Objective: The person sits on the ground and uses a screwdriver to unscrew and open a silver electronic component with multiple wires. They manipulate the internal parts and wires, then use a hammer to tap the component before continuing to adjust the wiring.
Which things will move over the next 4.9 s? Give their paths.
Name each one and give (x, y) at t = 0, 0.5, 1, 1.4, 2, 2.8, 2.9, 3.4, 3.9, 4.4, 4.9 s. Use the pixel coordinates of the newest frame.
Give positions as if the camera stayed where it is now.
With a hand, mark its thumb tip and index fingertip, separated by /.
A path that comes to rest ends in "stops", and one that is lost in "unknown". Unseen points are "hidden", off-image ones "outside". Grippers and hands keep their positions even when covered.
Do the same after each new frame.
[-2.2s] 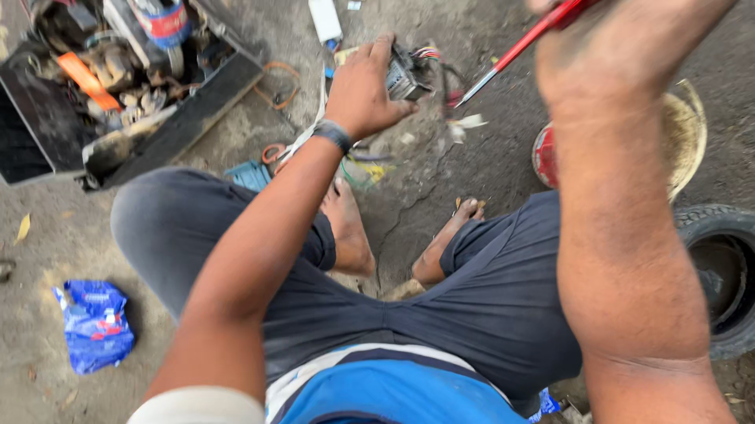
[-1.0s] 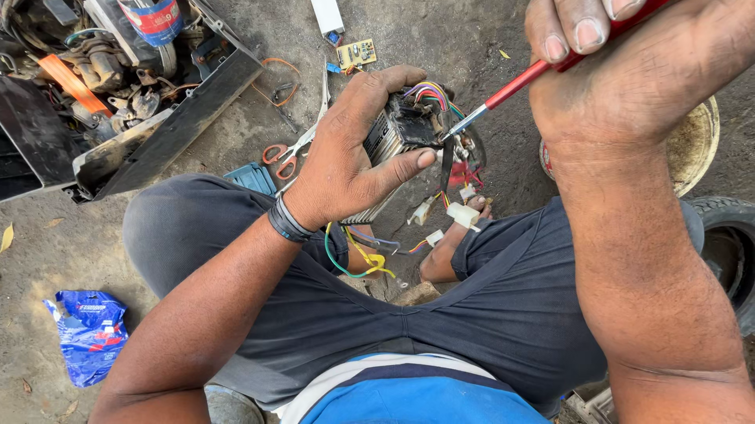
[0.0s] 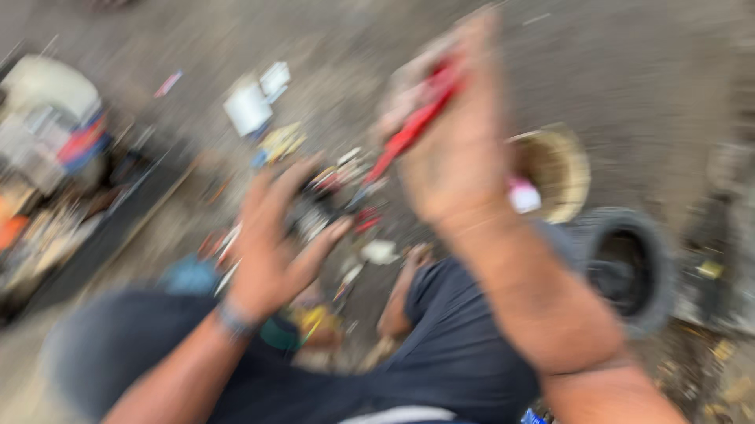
silver ribbed controller box with wires: (311, 217) (316, 224) (315, 216) (318, 220) (314, 225) (308, 216) (309, 219) (309, 223) (314, 237) (324, 241) (321, 244)
red-handled screwdriver: (410, 130) (408, 131) (416, 124) (417, 143) (412, 142) (412, 151) (409, 140) (407, 143) (411, 128) (417, 134) (416, 133)
left hand: (348, 226)/(313, 156) (344, 241)/(323, 173) (344, 234)/(316, 164) (342, 235)/(316, 166) (345, 237)/(321, 170) (336, 228)/(310, 167) (339, 230)/(312, 166) (340, 234)/(314, 170) (340, 223)/(316, 166) (346, 231)/(325, 172) (353, 234)/(332, 172)
right hand: (488, 38)/(444, 81) (471, 24)/(433, 85) (486, 32)/(446, 59) (488, 26)/(442, 82) (481, 37)/(439, 85) (501, 21)/(450, 80) (484, 31)/(445, 78) (481, 24)/(439, 80) (486, 46)/(436, 68) (509, 33)/(431, 84) (505, 51)/(440, 92)

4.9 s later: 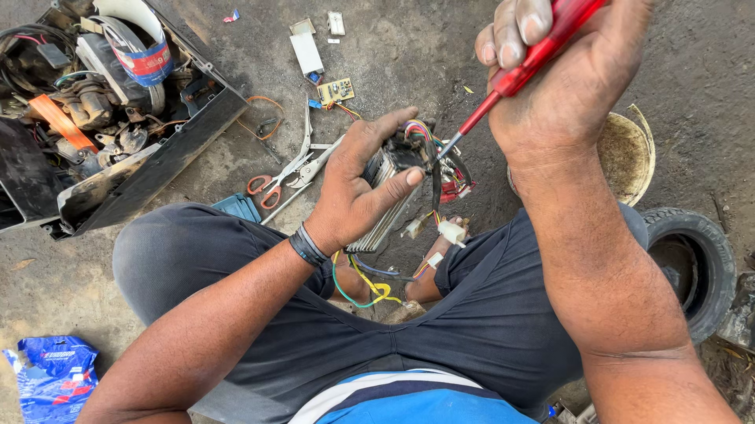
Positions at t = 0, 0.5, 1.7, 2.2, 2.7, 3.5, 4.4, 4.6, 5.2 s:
silver ribbed controller box with wires: (387, 186) (389, 193) (387, 193) (382, 188) (378, 185) (372, 187) (378, 182) (399, 186) (404, 181)
red-handled screwdriver: (514, 78) (514, 73) (513, 72) (507, 71) (511, 73) (535, 60) (529, 58) (524, 54) (470, 85)
left hand: (422, 180)/(410, 112) (423, 185)/(412, 118) (421, 184)/(409, 118) (413, 174)/(400, 110) (410, 170)/(399, 108) (400, 161)/(386, 106) (406, 168)/(388, 116) (427, 199)/(420, 137) (418, 203)/(409, 132)
right hand: outside/(555, 32) outside outside outside/(545, 24) outside/(555, 31) outside/(592, 1) outside/(582, 42) outside/(554, 19) (550, 0)/(499, 27)

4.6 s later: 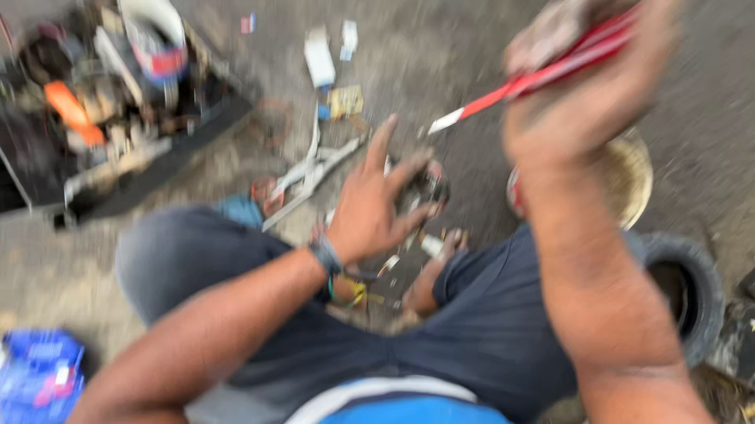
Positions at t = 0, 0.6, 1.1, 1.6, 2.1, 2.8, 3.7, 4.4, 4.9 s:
silver ribbed controller box with wires: (407, 198) (412, 193) (413, 193) (372, 187) (381, 140) (380, 131) (369, 116) (385, 186) (352, 134)
red-handled screwdriver: (537, 80) (483, 106) (491, 106) (522, 91) (436, 138) (445, 129) (484, 114) (457, 178) (406, 184)
left hand: (434, 212)/(430, 152) (424, 216)/(420, 146) (423, 213)/(411, 145) (401, 165)/(345, 93) (403, 179)/(363, 65) (398, 185)/(343, 52) (372, 149)/(349, 73) (374, 236)/(386, 162) unknown
right hand: (652, 33)/(566, 50) (565, 34)/(515, 54) (587, 24)/(529, 48) (630, 37)/(568, 67) (397, 177)/(399, 98) (424, 152)/(436, 142) (430, 140)/(444, 104) (414, 202)/(393, 147) (475, 98)/(480, 113)

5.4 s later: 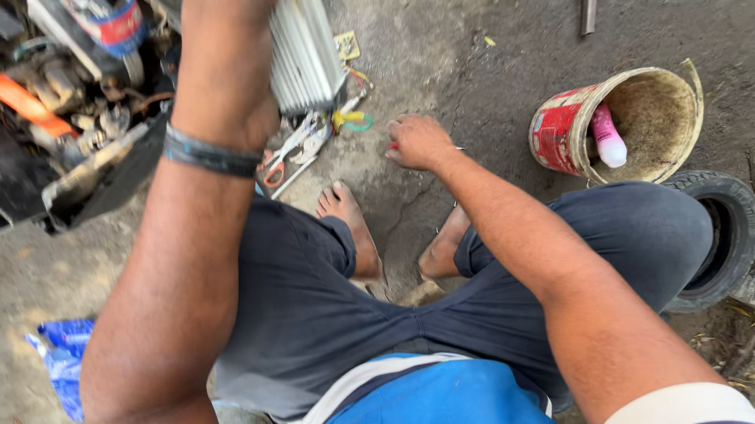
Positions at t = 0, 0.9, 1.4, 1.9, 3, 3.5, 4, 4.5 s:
silver ribbed controller box with wires: (304, 53) outside (318, 2) (365, 10) (419, 86) (427, 92) (412, 74) (407, 48)
red-handled screwdriver: (393, 145) (425, 175) stops
metal bar hammer: (587, 16) (587, 16) outside outside (461, 236) (489, 71) (582, 25) hidden
left hand: outside outside outside outside (443, 97)/(393, 64) (451, 95)/(414, 45) (430, 69)/(403, 15) (382, 44)/(444, 18)
right hand: (389, 156)/(397, 136) (566, 40)/(612, 20) (564, 40)/(588, 33) outside (480, 109)/(509, 91) (502, 79)/(529, 72) (514, 58)/(539, 58) (529, 62)/(570, 53)

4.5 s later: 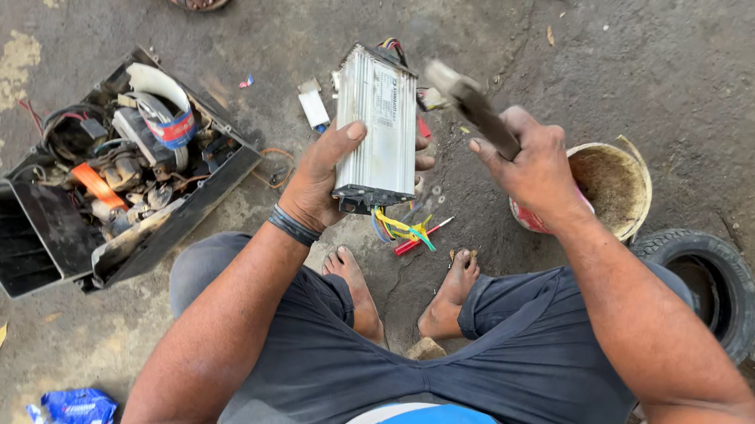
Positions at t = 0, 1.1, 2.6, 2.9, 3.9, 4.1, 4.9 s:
silver ribbed controller box with wires: (376, 130) (387, 156) (411, 176) (399, 164) (417, 192) (411, 180) (405, 173)
metal bar hammer: (477, 111) (455, 142) hidden hidden hidden (486, 229) (486, 229)
left hand: (356, 127)/(403, 111) (393, 205)/(383, 117) (396, 212)/(427, 176) (399, 200)/(413, 179) (405, 215)/(431, 174) (400, 207)/(429, 154) (396, 189)/(417, 142)
right hand: (474, 137)/(502, 129) (464, 158)/(479, 139) (454, 201)/(467, 145) (447, 186)/(459, 123) (462, 208)/(445, 145) (453, 216)/(435, 149) (458, 203)/(441, 129)

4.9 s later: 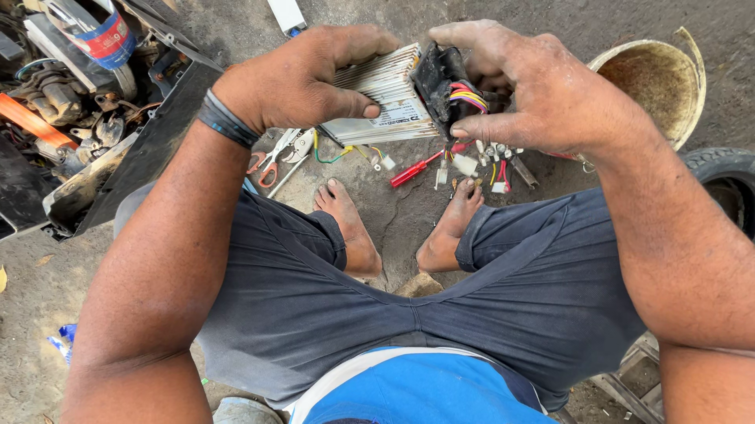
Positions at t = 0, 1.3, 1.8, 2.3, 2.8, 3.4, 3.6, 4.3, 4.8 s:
silver ribbed controller box with wires: (389, 97) (357, 100) (373, 108) (409, 85) (372, 57) outside outside outside outside
red-handled screwdriver: (419, 166) (419, 166) (419, 166) (419, 166) (419, 166) (419, 166) (419, 166) (442, 150) (460, 119)
left hand: (379, 118)/(406, 51) (356, 95)/(333, 75) (382, 105)/(365, 70) unknown
right hand: (457, 136)/(437, 30) (462, 112)/(466, 86) (403, 92)/(426, 68) (431, 62)/(433, 62) (419, 80)/(415, 56) (413, 177)/(410, 134) (476, 195)/(508, 162) (399, 180)/(409, 179) (460, 105)/(471, 99)

